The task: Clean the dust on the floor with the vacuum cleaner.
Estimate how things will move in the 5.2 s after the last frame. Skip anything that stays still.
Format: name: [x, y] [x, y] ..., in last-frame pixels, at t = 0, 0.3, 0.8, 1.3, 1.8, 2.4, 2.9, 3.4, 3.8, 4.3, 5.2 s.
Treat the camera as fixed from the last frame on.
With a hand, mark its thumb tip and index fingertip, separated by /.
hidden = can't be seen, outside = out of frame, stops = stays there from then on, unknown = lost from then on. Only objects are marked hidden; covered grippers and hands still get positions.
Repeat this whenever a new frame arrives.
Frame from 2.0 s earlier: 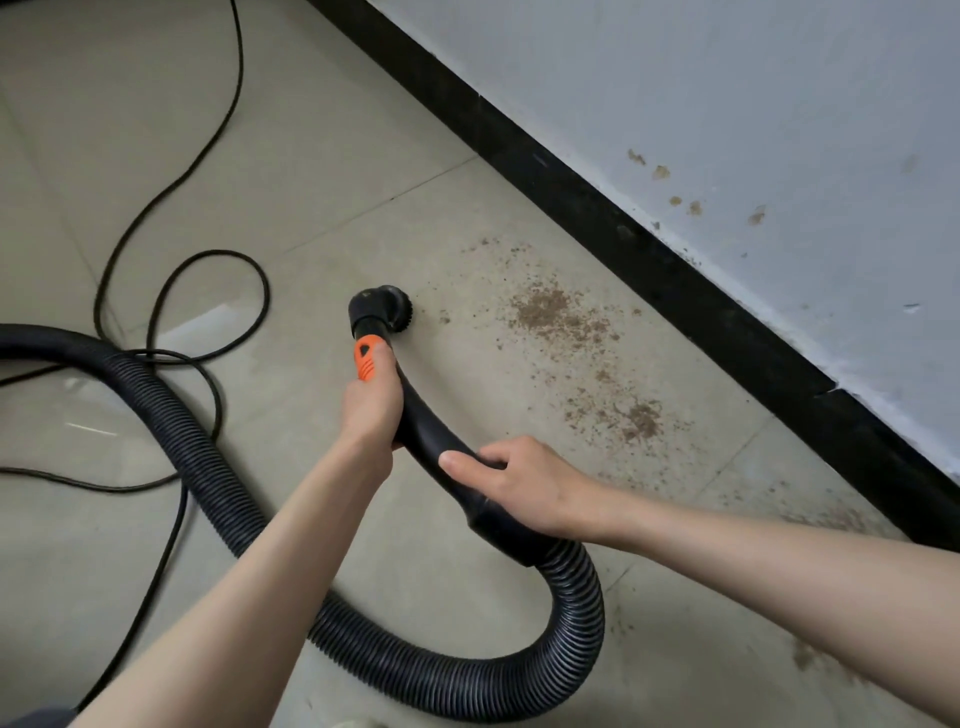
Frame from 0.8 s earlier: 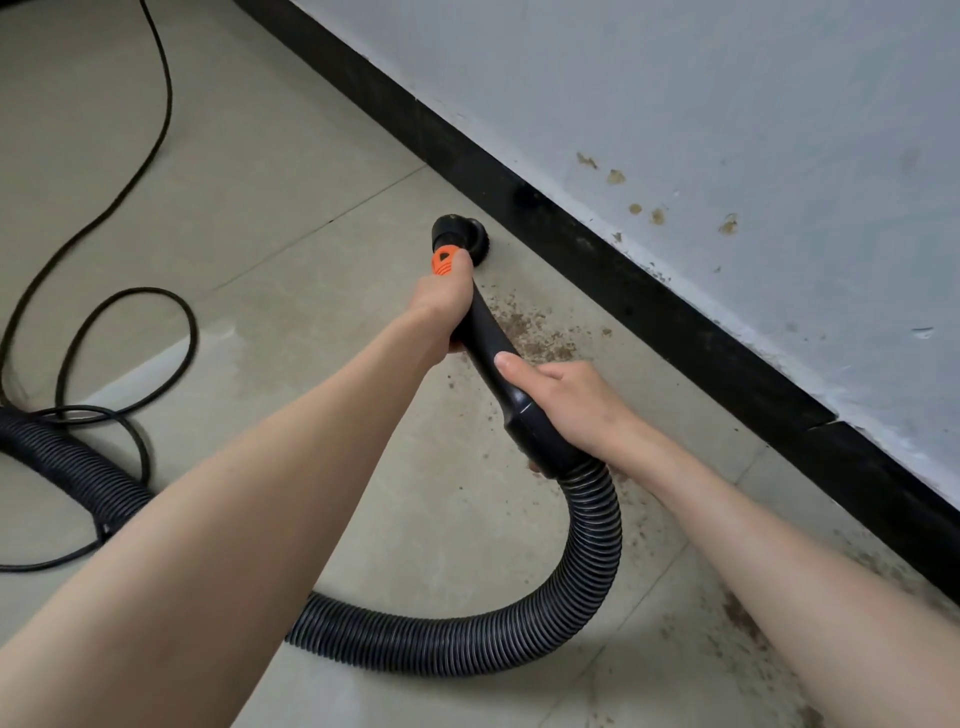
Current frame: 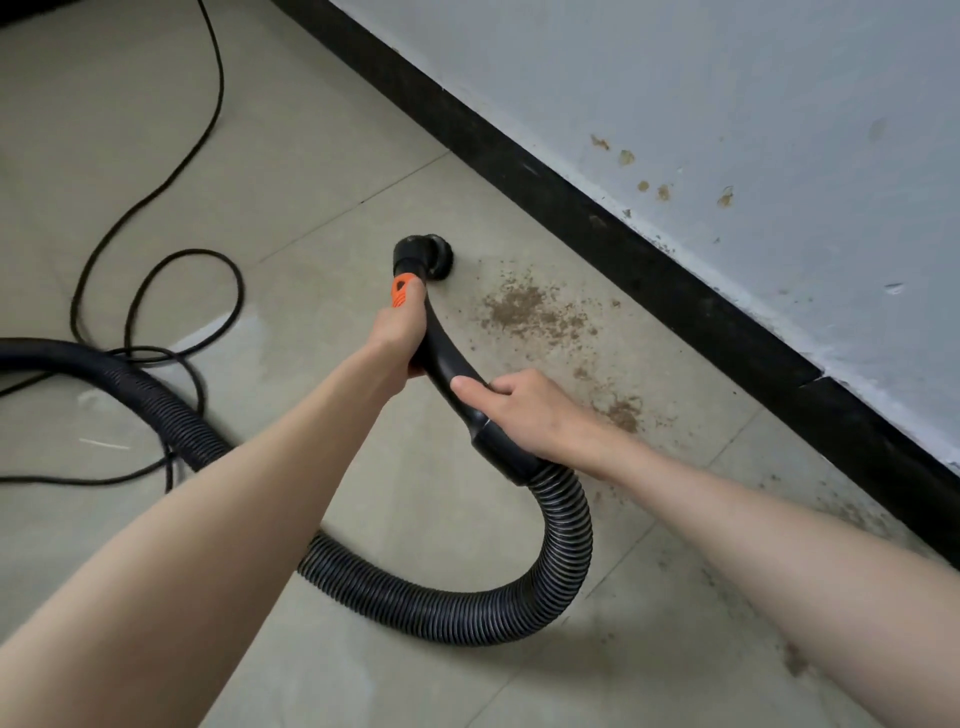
black vacuum hose with handle and brush nozzle: [447, 363] [410, 437] [465, 433] [504, 369] [572, 341] [462, 369] [421, 488] [502, 444] [539, 400] [574, 363] [453, 506]
left hand: [421, 279]/[428, 313] [373, 343]/[392, 377] [429, 344]/[444, 377] [476, 288]/[482, 321] [552, 258]/[554, 292] [441, 285]/[445, 316] [391, 375]/[407, 412] [473, 343]/[481, 376] [518, 309]/[520, 343] [567, 279]/[564, 314] [432, 396]/[443, 434]
right hand: [454, 373]/[513, 407] [421, 459]/[482, 495] [481, 461]/[551, 494] [517, 391]/[556, 427] [586, 355]/[597, 405] [468, 384]/[503, 432] [430, 516]/[489, 571] [514, 468]/[581, 521] [549, 422]/[602, 475] [577, 378]/[599, 442] [452, 530]/[467, 591]

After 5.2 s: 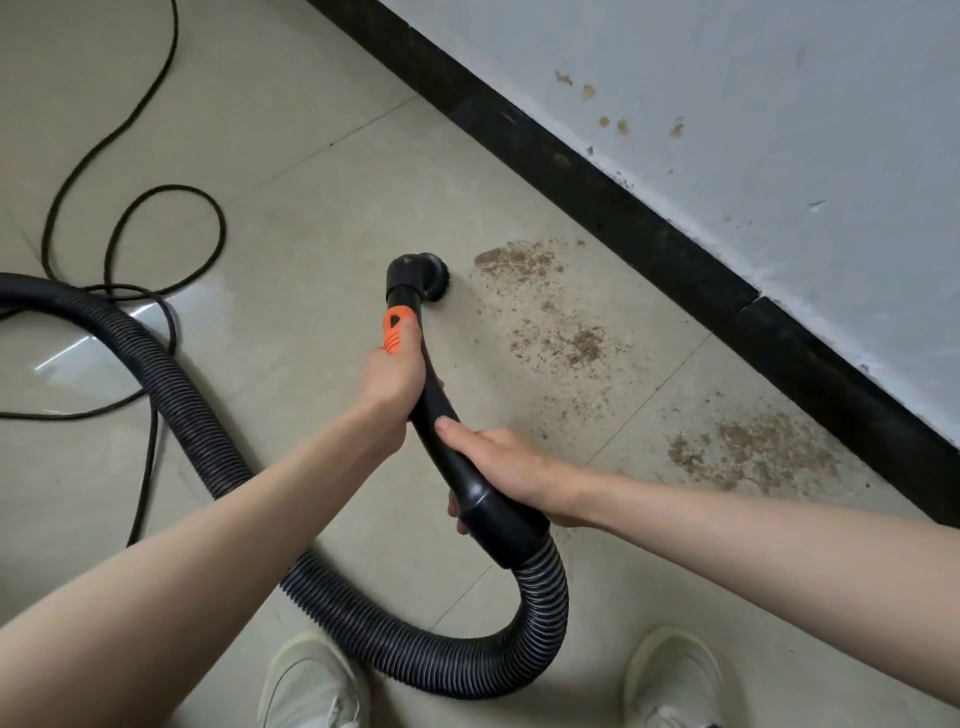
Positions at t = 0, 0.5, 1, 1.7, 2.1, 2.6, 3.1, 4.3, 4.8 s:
black vacuum hose with handle and brush nozzle: [432, 411] [464, 394] [505, 347] [541, 311] [412, 344] [461, 444] [497, 422] [606, 386] [503, 452]
left hand: [410, 315]/[421, 356] [447, 302]/[455, 344] [497, 265]/[499, 305] [548, 231]/[538, 271] [403, 265]/[409, 303] [445, 363]/[452, 394] [482, 342]/[488, 382] [621, 302]/[608, 342] [494, 345]/[493, 387]
right hand: [431, 424]/[446, 477] [465, 404]/[480, 458] [507, 354]/[515, 409] [539, 314]/[528, 381] [407, 346]/[429, 413] [471, 467]/[487, 529] [504, 444]/[528, 508] [604, 399]/[594, 460] [504, 479]/[518, 546]

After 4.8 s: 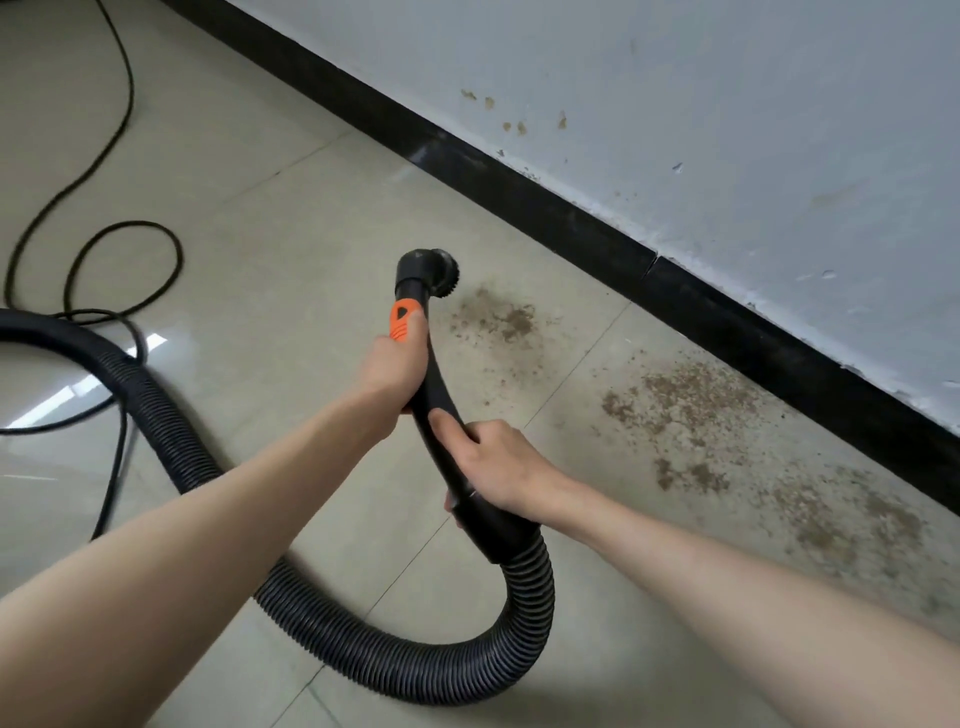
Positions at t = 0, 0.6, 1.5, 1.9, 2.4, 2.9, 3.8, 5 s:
black vacuum hose with handle and brush nozzle: [430, 396] [426, 478] [511, 365] [544, 338] [498, 386] [492, 404] [535, 405] [423, 420]
left hand: [415, 305]/[424, 351] [392, 393]/[406, 431] [502, 293]/[504, 327] [544, 269]/[539, 303] [507, 309]/[502, 350] [502, 331]/[494, 365] [549, 333]/[537, 369] [416, 343]/[417, 383]
right hand: [424, 407]/[448, 473] [423, 488]/[462, 555] [510, 366]/[527, 425] [546, 339]/[544, 406] [498, 397]/[496, 463] [484, 410]/[482, 480] [533, 415]/[516, 485] [424, 430]/[448, 497]

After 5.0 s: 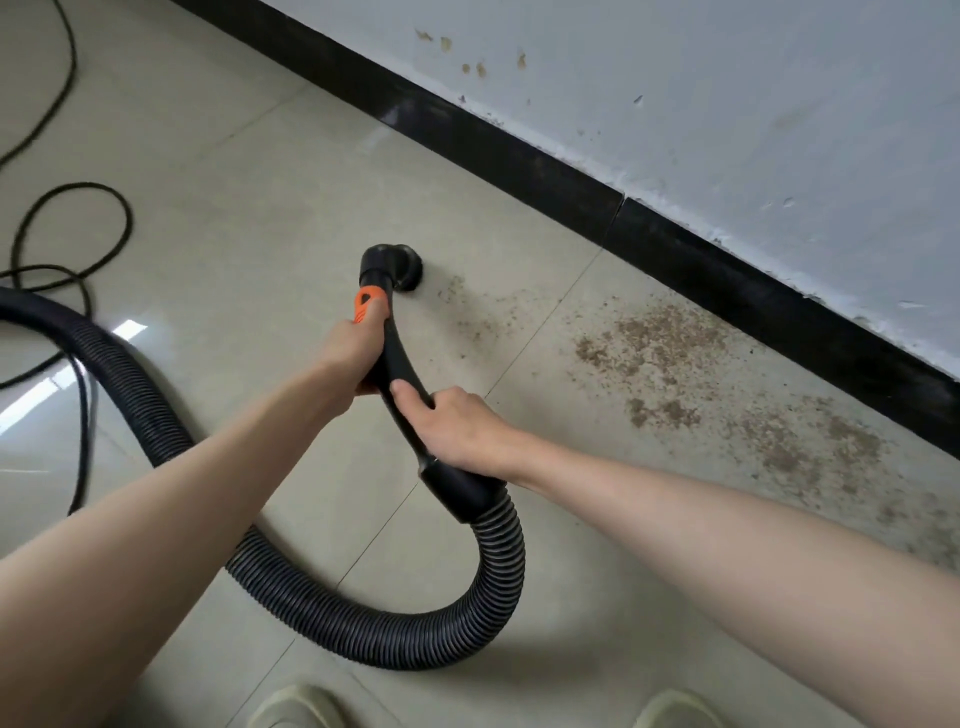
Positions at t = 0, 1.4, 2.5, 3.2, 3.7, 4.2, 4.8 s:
black vacuum hose with handle and brush nozzle: [394, 369] [402, 489] [587, 357] [498, 376] [406, 398] [405, 566] [491, 562]
left hand: [383, 294]/[389, 337] [393, 395]/[400, 422] [596, 289]/[588, 322] [540, 238]/[521, 289] [388, 242]/[396, 299] [371, 438]/[397, 491] [461, 431]/[476, 472]
right hand: [393, 376]/[423, 439] [399, 515]/[429, 575] [582, 364]/[578, 442] [478, 453]/[478, 463] [446, 468]/[454, 522] [464, 651]/[472, 686] [510, 648]/[544, 659]

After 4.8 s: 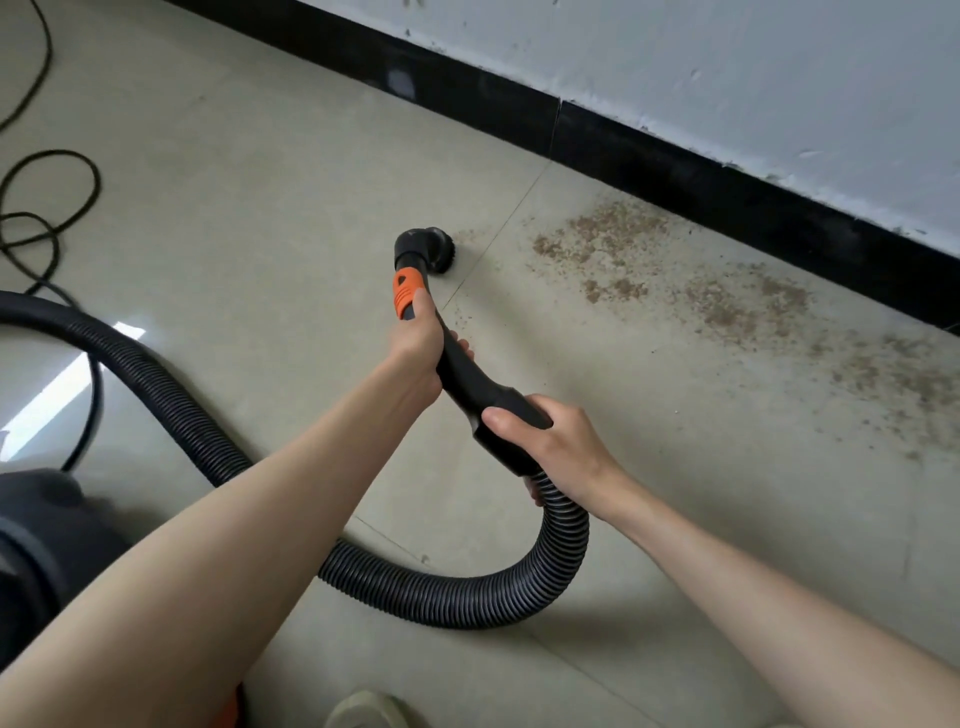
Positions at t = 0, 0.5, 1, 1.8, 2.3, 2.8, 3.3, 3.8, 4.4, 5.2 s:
black vacuum hose with handle and brush nozzle: [462, 375] [507, 336] [603, 294] [691, 313] [679, 312] [522, 299] [579, 309] [640, 332] [676, 341] [584, 289]
left hand: [428, 283]/[447, 322] [477, 249]/[486, 287] [589, 209]/[580, 251] [696, 237]/[680, 267] [689, 232]/[673, 264] [524, 204]/[516, 253] [587, 224]/[575, 259] [656, 248]/[643, 280] [703, 255]/[687, 294] [600, 203]/[584, 247]
right hand: [476, 412]/[509, 434] [528, 365]/[559, 393] [624, 319]/[641, 352] [705, 343]/[713, 382] [690, 343]/[702, 380] [529, 330]/[550, 365] [585, 339]/[600, 378] [647, 368]/[655, 405] [680, 373]/[682, 415] [589, 317]/[598, 354]

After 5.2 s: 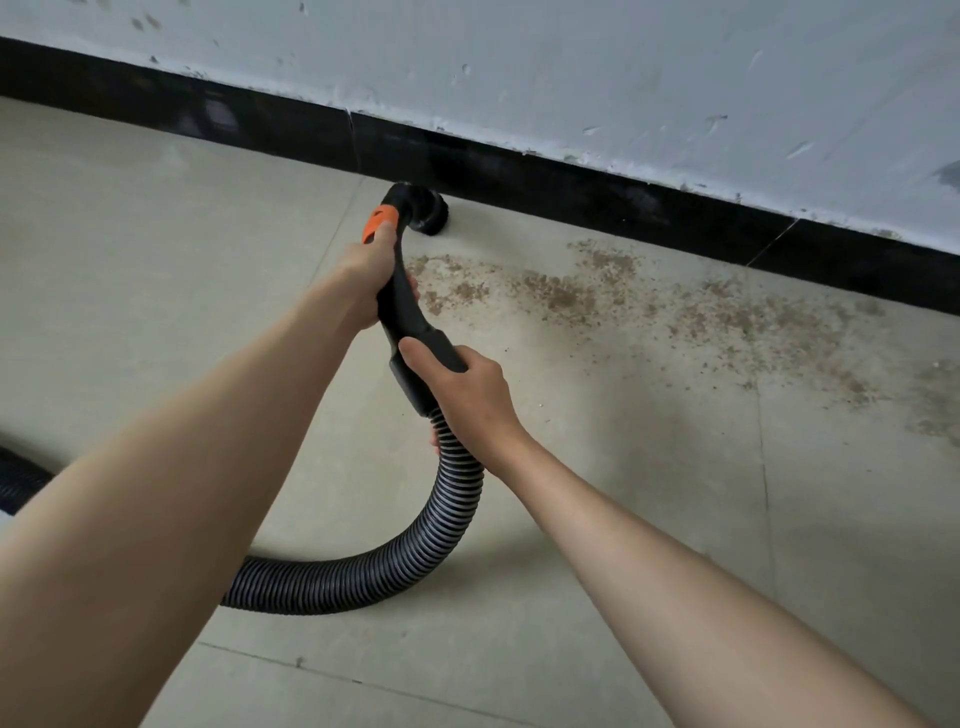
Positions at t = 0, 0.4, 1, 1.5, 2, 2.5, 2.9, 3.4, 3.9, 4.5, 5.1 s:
black vacuum hose with handle and brush nozzle: [401, 309] [436, 317] [180, 417] [203, 467] [319, 399] [375, 381] [457, 375] [335, 322] [361, 325] [452, 363] [261, 499]
left hand: [398, 214]/[400, 262] [446, 225]/[439, 270] [186, 293]/[191, 332] [202, 346]/[212, 384] [313, 297]/[317, 335] [372, 277]/[377, 315] [466, 274]/[461, 311] [315, 225]/[322, 258] [357, 228]/[358, 263] [473, 265]/[469, 306] [215, 367]/[245, 405]
right hand: [400, 342]/[424, 379] [435, 349]/[454, 391] [168, 491]/[228, 511] [189, 534]/[222, 564] [317, 446]/[341, 479] [375, 427]/[389, 462] [455, 416]/[457, 455] [347, 357]/[361, 394] [358, 358]/[369, 394] [437, 397]/[438, 449] [273, 558]/[333, 591]

